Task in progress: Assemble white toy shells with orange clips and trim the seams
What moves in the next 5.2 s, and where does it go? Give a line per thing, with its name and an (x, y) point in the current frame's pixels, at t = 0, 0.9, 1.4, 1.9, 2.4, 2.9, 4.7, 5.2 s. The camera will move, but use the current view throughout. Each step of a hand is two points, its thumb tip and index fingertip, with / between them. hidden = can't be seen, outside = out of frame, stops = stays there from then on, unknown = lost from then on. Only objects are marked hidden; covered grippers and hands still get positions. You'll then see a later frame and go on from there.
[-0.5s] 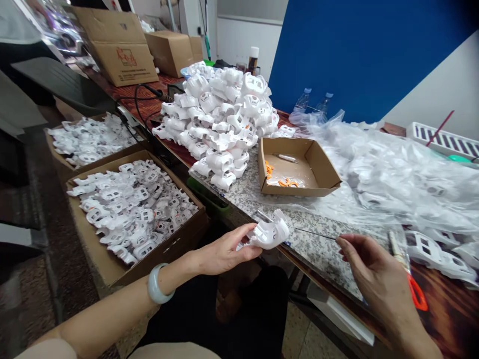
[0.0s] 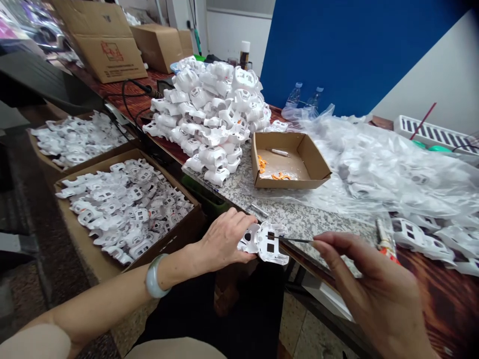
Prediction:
white toy robot shell: (263, 242) (269, 259) (267, 257) (267, 257) (255, 261) (242, 257) hidden (237, 256)
thin metal rod tool: (298, 240) (283, 253) (274, 261) (288, 242) (298, 227) (285, 224) (275, 222) (275, 222)
left hand: (254, 255)/(255, 225) (259, 272)/(264, 241) (256, 267)/(258, 241) (259, 270)/(261, 243) (248, 277)/(250, 252) (233, 248)/(255, 268) unknown
right hand: (321, 250)/(318, 245) (282, 255)/(278, 256) (295, 266)/(293, 265) (276, 267)/(272, 271) (325, 245)/(324, 237) (304, 236)/(302, 232) (271, 160)/(281, 165) (288, 176)/(285, 173)

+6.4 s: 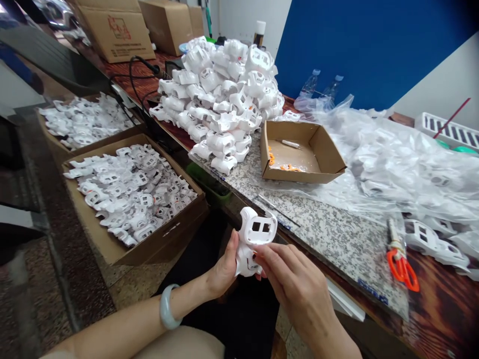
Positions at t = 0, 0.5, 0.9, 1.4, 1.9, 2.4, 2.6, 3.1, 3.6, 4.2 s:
white toy robot shell: (253, 242) (253, 246) (256, 249) (256, 251) (258, 254) (257, 260) (256, 256) (260, 252) (256, 240) (265, 247)
orange-handled scissors: (400, 259) (400, 259) (400, 259) (400, 259) (400, 259) (400, 259) (400, 259) (400, 259) (395, 253) (327, 252)
left hand: (235, 231)/(271, 251) (232, 229)/(275, 255) (235, 231)/(279, 261) (235, 232)/(277, 257) (239, 232)/(280, 263) (237, 237)/(272, 284) (238, 233)/(271, 284) (240, 231)/(276, 266) (244, 223)/(276, 247) (248, 227)/(281, 256)
right hand: (266, 261)/(255, 249) (269, 265)/(259, 253) (268, 269)/(260, 256) (266, 274)/(261, 259) (265, 278)/(260, 262) (265, 277)/(260, 265) (265, 276)/(258, 261) (295, 281)/(287, 261) (391, 253)/(403, 258) (315, 272)/(310, 257)

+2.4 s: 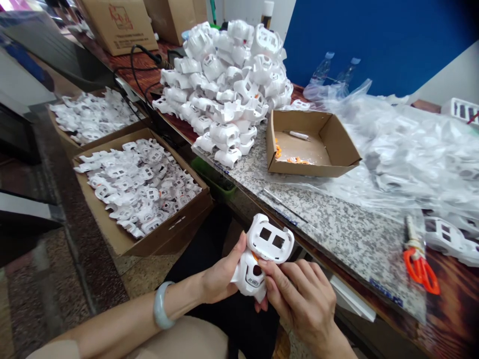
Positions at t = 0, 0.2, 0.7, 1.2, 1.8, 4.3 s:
white toy robot shell: (261, 255) (260, 251) (264, 247) (260, 235) (269, 242) (251, 228)
small orange clip: (256, 257) (256, 253) (262, 253) (260, 240) (267, 246) (251, 229)
orange-handled scissors: (418, 259) (418, 259) (418, 259) (410, 251) (336, 249) (441, 270)
left hand: (240, 231)/(277, 280) (241, 227)/(276, 280) (243, 225)/(281, 262) (248, 218)/(281, 243) (252, 222)/(286, 251) (231, 209)/(273, 232)
right hand: (269, 273)/(264, 260) (269, 272)/(262, 256) (300, 278)/(293, 257) (407, 251)/(421, 257) (323, 270)/(317, 254) (352, 264)/(354, 246)

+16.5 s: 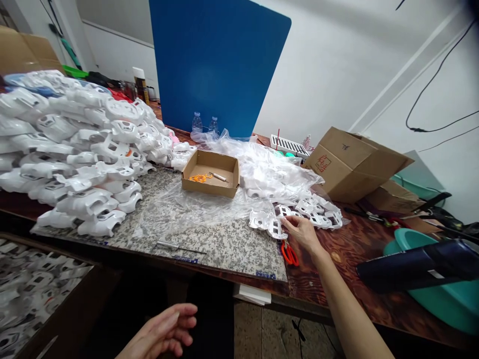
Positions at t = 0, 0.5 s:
white toy robot shell: (269, 221) (253, 228)
left hand: (177, 310)/(192, 312) (231, 275)/(228, 235)
right hand: (282, 218)/(281, 222) (271, 216)/(272, 214)

